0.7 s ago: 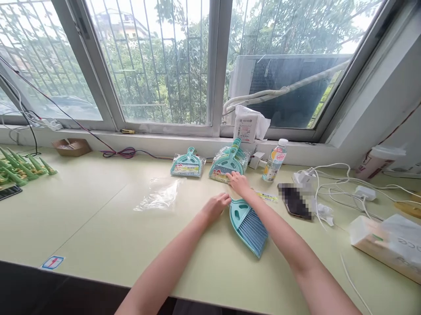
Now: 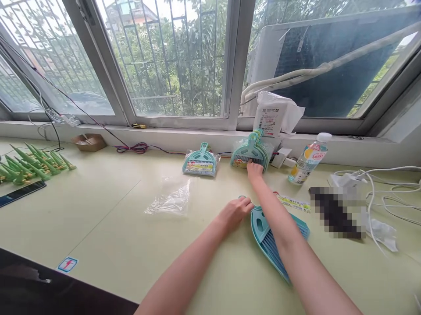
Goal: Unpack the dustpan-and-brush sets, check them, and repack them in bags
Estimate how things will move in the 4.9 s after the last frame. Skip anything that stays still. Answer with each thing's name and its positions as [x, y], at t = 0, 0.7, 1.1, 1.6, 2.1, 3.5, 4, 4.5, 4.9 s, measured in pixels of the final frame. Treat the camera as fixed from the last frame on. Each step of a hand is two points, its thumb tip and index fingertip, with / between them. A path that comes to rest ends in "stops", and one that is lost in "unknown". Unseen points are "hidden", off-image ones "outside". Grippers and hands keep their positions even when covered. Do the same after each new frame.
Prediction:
teal dustpan-and-brush set: [268, 236] [271, 235] [271, 235] [271, 235] [301, 269] [249, 195] [266, 207] [256, 205] [251, 200]
colorful paper label: [294, 204] [294, 204] [294, 204] [294, 204] hidden [273, 199] [254, 200] [252, 206] [250, 202]
colorful paper label: [242, 164] [244, 165] [243, 164] [251, 169] stops
left hand: [242, 209]/[249, 212] [241, 206]/[248, 208] [240, 204]/[250, 201] [238, 198]/[239, 187] [247, 197]/[251, 205] [233, 189]/[226, 181] [246, 199]/[243, 189] [245, 207]/[243, 191] [243, 204]/[237, 191]
right hand: [252, 167]/[251, 165] [253, 158]/[259, 161] [256, 159]/[258, 163] [259, 166]/[254, 160] [262, 214]/[249, 203] [266, 202]/[261, 196] [243, 205]/[245, 187] [257, 180]/[246, 172] [255, 160]/[255, 155]

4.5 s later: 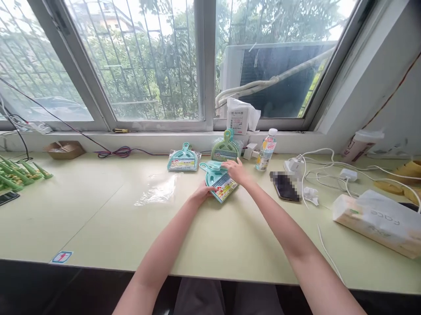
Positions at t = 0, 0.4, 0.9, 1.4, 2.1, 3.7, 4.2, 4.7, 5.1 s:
teal dustpan-and-brush set: [220, 180] [217, 178] [223, 184] [224, 191] [216, 180] [228, 180] [235, 180] [230, 179] [231, 183]
colorful paper label: [225, 189] [223, 185] [228, 197] [229, 207] [222, 195] [272, 180] [237, 185] [233, 185] [235, 188]
left hand: [220, 190]/[219, 180] [218, 188]/[215, 180] [217, 198]/[222, 187] [216, 204]/[225, 193] [210, 196]/[216, 184] [217, 186]/[216, 174] [224, 183]/[222, 177] [223, 188]/[221, 177] [226, 192]/[224, 177]
right hand: [229, 170]/[221, 165] [228, 155]/[228, 151] [238, 170]/[233, 165] [226, 166]/[220, 162] [227, 171]/[222, 168] [262, 179]/[255, 184] [233, 185]/[232, 199] [239, 183]/[242, 185] [233, 187]/[235, 186]

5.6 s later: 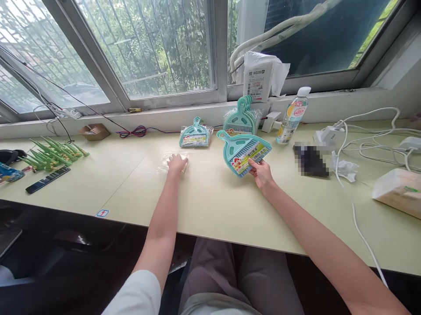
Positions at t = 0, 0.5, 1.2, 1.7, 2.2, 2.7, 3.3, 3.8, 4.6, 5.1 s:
teal dustpan-and-brush set: [244, 152] [239, 158] [238, 158] [230, 163] [244, 151] [245, 151] [242, 149] [243, 148] [246, 146] [250, 141]
colorful paper label: [250, 158] [246, 162] [244, 161] [235, 166] [250, 158] [250, 157] [247, 155] [249, 155] [252, 154] [255, 151]
clear plastic bag: [171, 164] [185, 161] [192, 152] [205, 149] [218, 133] [225, 133] [223, 133] [227, 126] [239, 124] [246, 131]
left hand: [187, 157]/[182, 154] [205, 159]/[207, 156] [202, 152]/[209, 150] [214, 150]/[218, 145] [202, 147]/[190, 150] [227, 151]/[225, 141] [212, 145]/[201, 137] [204, 142]/[197, 141] [233, 148]/[234, 144] [248, 159]/[245, 149]
right hand: [248, 158]/[251, 158] [244, 162]/[246, 160] [244, 161]/[244, 158] [234, 166]/[236, 163] [247, 157]/[249, 157] [247, 156]/[249, 156] [246, 156]/[247, 155] [248, 155]/[250, 154] [252, 154]/[252, 152] [253, 153]/[255, 151]

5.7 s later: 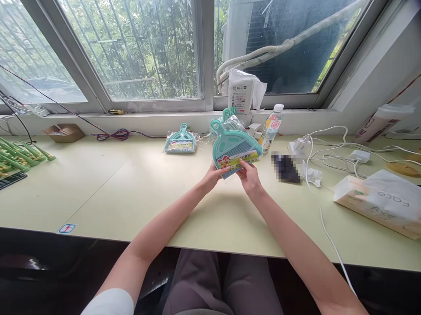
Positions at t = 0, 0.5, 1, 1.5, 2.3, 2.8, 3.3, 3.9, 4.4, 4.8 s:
teal dustpan-and-brush set: [235, 150] [237, 151] [230, 148] [237, 147] [236, 149] [219, 155] [222, 158] [227, 159] [232, 156] [213, 154]
colorful paper label: [237, 160] [239, 163] [233, 158] [239, 156] [237, 157] [222, 160] [224, 163] [229, 165] [233, 163] [210, 162]
clear plastic bag: [232, 142] [234, 142] [230, 142] [235, 143] [236, 147] [220, 159] [222, 158] [227, 160] [232, 158] [213, 155]
left hand: [231, 169]/[229, 158] [231, 171]/[230, 159] [225, 167]/[224, 156] [235, 172]/[237, 160] [227, 164]/[226, 157] [213, 164]/[211, 158] [213, 167]/[215, 164] [220, 172]/[224, 170] [224, 170]/[222, 163] [195, 156]/[193, 149]
right hand: [240, 159]/[241, 157] [246, 157]/[244, 157] [237, 159]/[235, 156] [240, 159]/[243, 156] [239, 161]/[243, 158] [247, 163]/[245, 159] [241, 162]/[240, 163] [244, 162]/[244, 157] [248, 160]/[250, 155] [223, 167]/[229, 156]

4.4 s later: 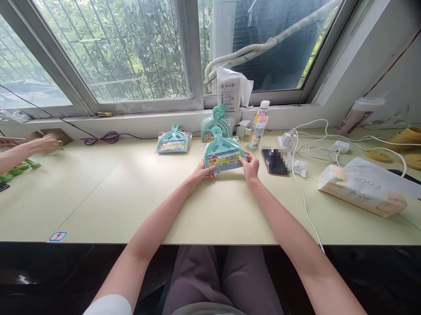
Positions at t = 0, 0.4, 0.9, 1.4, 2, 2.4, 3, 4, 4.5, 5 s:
teal dustpan-and-brush set: [223, 153] [203, 152] [167, 141] stops
colorful paper label: [224, 160] [199, 160] [162, 145] [164, 147] stops
clear plastic bag: [223, 155] [203, 153] [167, 142] stops
teal dustpan: [214, 128] [214, 128] [214, 128] [214, 128] [213, 131] [218, 133] [205, 165] [212, 158] [215, 153] [204, 170]
teal brush with blue bristles: [214, 129] [214, 129] [214, 129] [214, 129] [213, 132] [219, 134] [205, 162] [211, 156] [214, 151] [202, 168]
colorful paper label: hidden hidden [212, 141] [212, 141] [213, 141] [218, 144] [208, 173] [220, 161] [224, 155] [256, 154]
clear plastic bag: [214, 130] [214, 130] [214, 130] [214, 130] [213, 134] [218, 136] [207, 171] [183, 148] [149, 169] [139, 176]
left hand: [216, 167]/[214, 161] [187, 155]/[185, 149] [164, 161]/[164, 155] [175, 159]/[175, 152] [173, 155]/[176, 151] [173, 154]/[176, 152] [195, 153]/[199, 155] [170, 153]/[176, 149] [172, 149]/[178, 144] [192, 159]/[195, 161]
right hand: [239, 156]/[240, 151] [215, 164]/[220, 153] [181, 148]/[182, 141] [190, 143]/[192, 139] [225, 143]/[226, 141] [233, 140]/[232, 140] [223, 160]/[225, 158] [222, 161]/[226, 157] [225, 157]/[228, 154] [250, 153]/[254, 153]

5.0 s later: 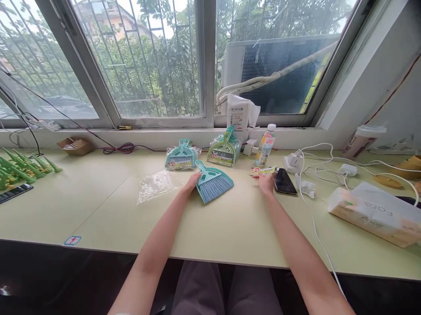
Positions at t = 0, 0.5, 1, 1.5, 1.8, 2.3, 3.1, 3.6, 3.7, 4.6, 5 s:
teal dustpan: [214, 184] [214, 184] [212, 182] [211, 180] [211, 179] [211, 186] [222, 198] [207, 184] [205, 184] [235, 195] [233, 194]
teal brush with blue bristles: [212, 182] [213, 183] [211, 180] [210, 178] [210, 178] [211, 184] [219, 190] [251, 178] [248, 187] [233, 188] [231, 187]
left hand: [203, 172]/[205, 174] [205, 173]/[208, 176] [204, 172]/[206, 175] [203, 171]/[204, 174] [202, 170]/[205, 173] [207, 171]/[210, 175] [217, 176]/[217, 182] [198, 173]/[199, 180] [193, 171]/[194, 179] [216, 179]/[211, 185] [215, 185]/[214, 172]
right hand: [259, 170]/[263, 170] [220, 165]/[216, 158] [226, 157]/[216, 153] [223, 157]/[215, 152] [227, 158]/[220, 154] [221, 174]/[221, 179] [225, 176]/[225, 185] [251, 163]/[245, 174] [249, 167]/[247, 177] [233, 181]/[233, 180] [227, 184]/[227, 182]

